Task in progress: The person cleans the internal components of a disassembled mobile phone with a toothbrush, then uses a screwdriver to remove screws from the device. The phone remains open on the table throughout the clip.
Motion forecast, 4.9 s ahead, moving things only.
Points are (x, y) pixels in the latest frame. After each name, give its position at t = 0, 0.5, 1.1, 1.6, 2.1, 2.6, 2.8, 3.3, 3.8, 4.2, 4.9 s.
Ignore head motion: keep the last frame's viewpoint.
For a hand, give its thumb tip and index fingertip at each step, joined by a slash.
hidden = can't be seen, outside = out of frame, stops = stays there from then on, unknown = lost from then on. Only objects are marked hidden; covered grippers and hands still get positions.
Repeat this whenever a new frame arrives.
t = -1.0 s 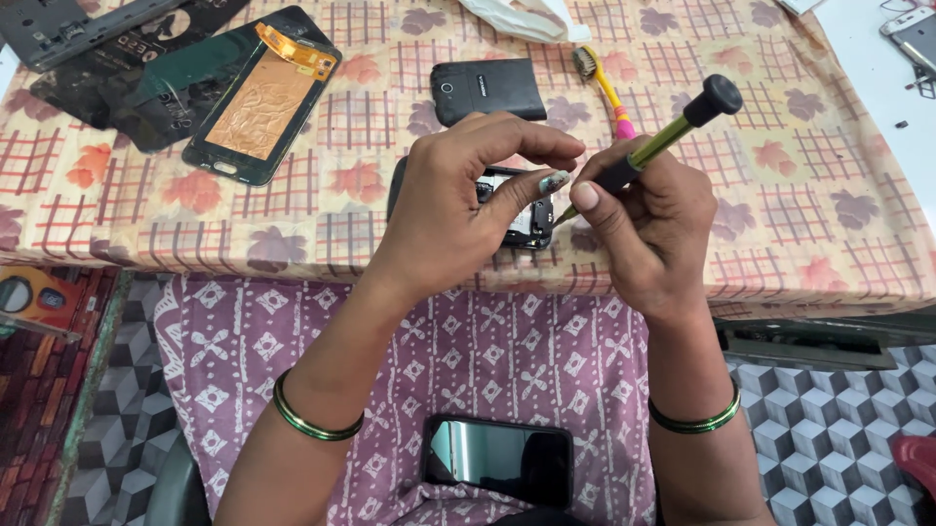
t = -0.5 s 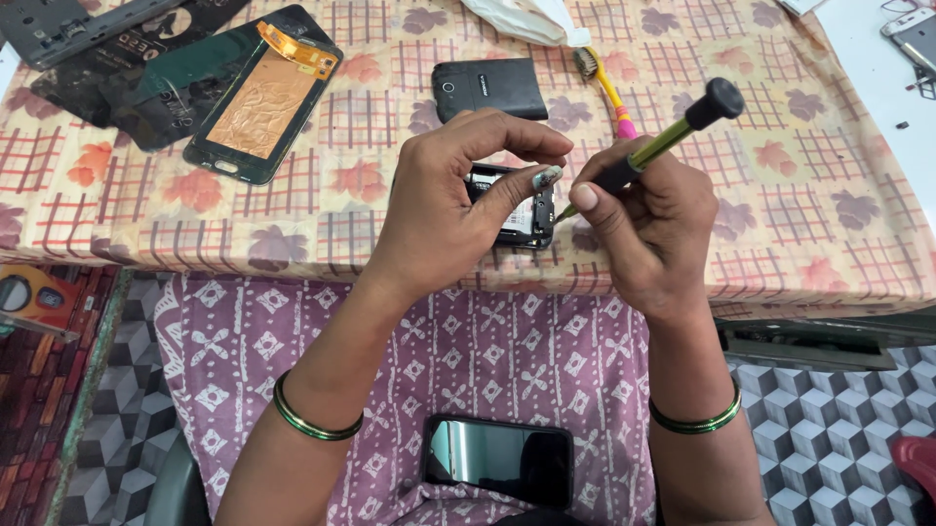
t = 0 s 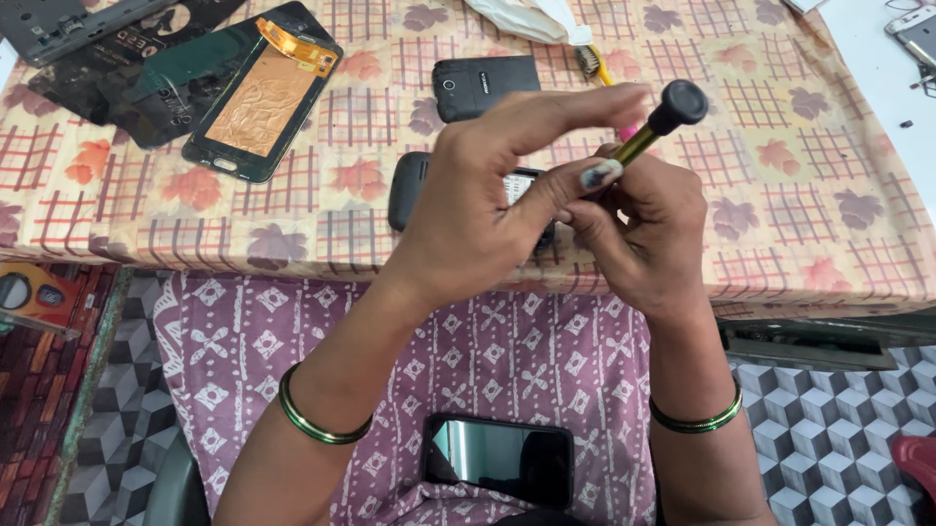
left hand: (588, 170)/(615, 115) (650, 205)/(616, 133) (616, 182)/(615, 133) (589, 174)/(623, 137) (606, 179)/(617, 151) (616, 190)/(611, 149) (609, 187)/(620, 160) (598, 182)/(605, 157) (603, 185)/(578, 143) (588, 175)/(607, 148) (604, 183)/(622, 150)
right hand: (569, 196)/(581, 186) (576, 200)/(580, 162) (566, 202)/(579, 157) (567, 194)/(576, 188) (574, 193)/(579, 184) (578, 196)/(577, 168) (571, 202)/(576, 157) (573, 196)/(585, 164) (576, 191)/(604, 175) (585, 194)/(586, 180) (580, 198)/(582, 183)

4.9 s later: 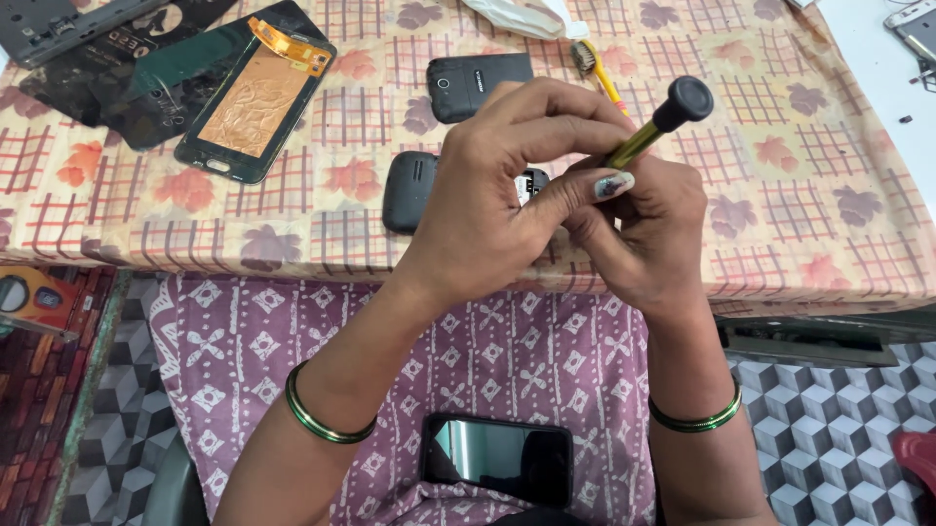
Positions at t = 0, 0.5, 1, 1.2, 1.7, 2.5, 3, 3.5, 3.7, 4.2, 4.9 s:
green and black precision screwdriver: (623, 155) (650, 149) (660, 151) (649, 154) (639, 155) (639, 157) (644, 155) (640, 157) (640, 158) (643, 156) (610, 159)
left hand: (601, 181)/(618, 148) (519, 178)/(516, 136) (458, 283)/(459, 140) (458, 260)/(456, 141) (456, 254)/(458, 146) (463, 243)/(457, 149) (463, 244)/(459, 151) (465, 244)/(460, 150) (464, 244)/(459, 151) (464, 245)/(459, 151) (548, 191)/(583, 108)
right hand: (577, 196)/(579, 181) (575, 181)/(577, 183) (592, 175)/(601, 167) (587, 180)/(592, 178) (577, 182)/(585, 178) (574, 184)/(584, 181) (580, 182)/(588, 181) (577, 183)/(586, 181) (575, 182)/(585, 181) (577, 183)/(586, 181) (557, 199)/(572, 179)

